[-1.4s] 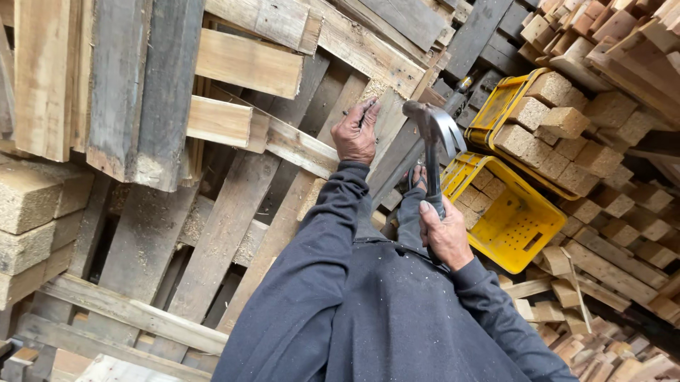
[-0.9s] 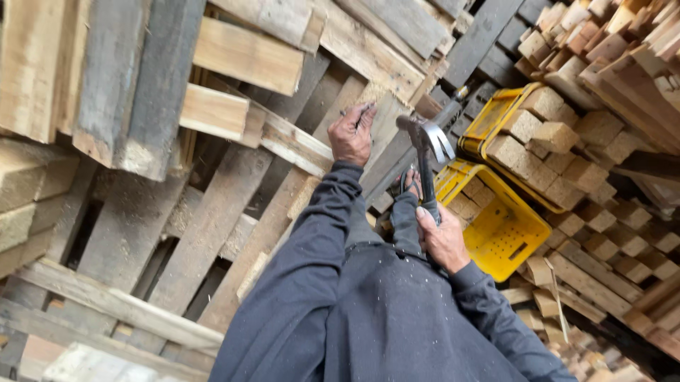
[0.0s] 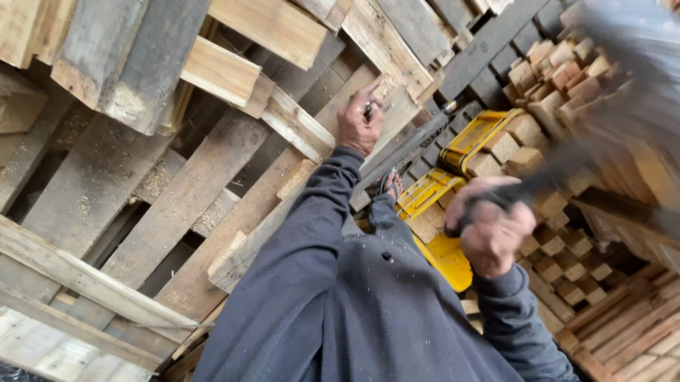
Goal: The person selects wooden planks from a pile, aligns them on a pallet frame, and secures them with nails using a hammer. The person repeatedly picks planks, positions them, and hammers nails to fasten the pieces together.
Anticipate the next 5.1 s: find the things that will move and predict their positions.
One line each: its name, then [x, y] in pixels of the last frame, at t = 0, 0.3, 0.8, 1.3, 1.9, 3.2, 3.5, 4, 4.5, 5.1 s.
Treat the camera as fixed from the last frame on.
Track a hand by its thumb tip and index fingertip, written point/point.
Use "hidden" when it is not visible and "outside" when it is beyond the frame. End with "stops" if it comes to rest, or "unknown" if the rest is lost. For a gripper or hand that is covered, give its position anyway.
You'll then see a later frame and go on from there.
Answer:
claw hammer with black grip: [568, 159] [438, 149] [442, 141] [426, 151] [424, 164] [373, 248] [340, 257] [326, 252] [287, 236] [302, 251]
long pale wooden plank: [285, 212] [285, 212] [285, 212] [285, 212] [285, 212] [285, 212] [285, 212] [285, 212] [285, 212] [320, 213]
square chipboard block: [227, 255] [227, 255] [227, 255] [227, 255] [227, 255] [227, 255] [227, 255] [222, 247] [197, 293] [193, 298]
small bunch of steel nails: [369, 108] [344, 85] [339, 81] [342, 82] [343, 85] hidden hidden hidden hidden hidden
left hand: [376, 98]/[377, 85] [350, 79]/[351, 76] [345, 72]/[344, 78] [350, 76]/[349, 76] [345, 73]/[351, 74] [257, 267]/[194, 250] [240, 273]/[201, 252] [238, 273]/[207, 231] [220, 309]/[162, 294] [315, 217]/[286, 181]
right hand: [477, 195]/[464, 195] [440, 171]/[443, 183] [446, 167]/[446, 182] [426, 178]/[431, 194] [419, 199]/[419, 212] [391, 263]/[400, 260] [361, 277]/[374, 272] [357, 271]/[368, 254] [311, 246]/[318, 223] [307, 208]/[338, 180]

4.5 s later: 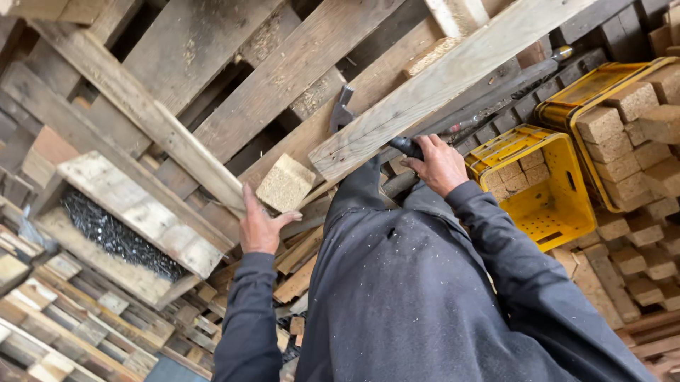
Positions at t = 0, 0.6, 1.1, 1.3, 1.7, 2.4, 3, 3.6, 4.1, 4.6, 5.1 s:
claw hammer with black grip: [391, 139] [404, 159] [404, 159] [404, 159] [404, 159] [402, 152] [435, 153] [527, 132] [569, 114] [538, 107] [515, 113]
long pale wooden plank: [446, 80] [461, 75] [470, 72] [473, 70] [481, 69] [462, 71] stops
small bunch of steel nails: hidden hidden hidden hidden hidden [370, 156] [377, 156] [447, 161] [463, 169] [438, 73] [444, 62]
left hand: [301, 207]/[248, 179] [425, 124]/[407, 71] [431, 118]/[409, 84] [432, 119]/[408, 85] [439, 108]/[416, 72] [349, 141]/[364, 155] [363, 153]/[373, 166] [430, 127]/[444, 146] [458, 140]/[467, 146] [459, 73]/[455, 69] [462, 63]/[463, 51]
right hand: [408, 160]/[421, 137] [414, 116]/[464, 83] [411, 114]/[458, 84] [420, 115]/[461, 82] [421, 127]/[464, 93] [432, 183]/[435, 157] [464, 184]/[475, 165] [483, 201]/[496, 178] [499, 182]/[510, 172] [489, 171]/[494, 165] [495, 172]/[496, 172]

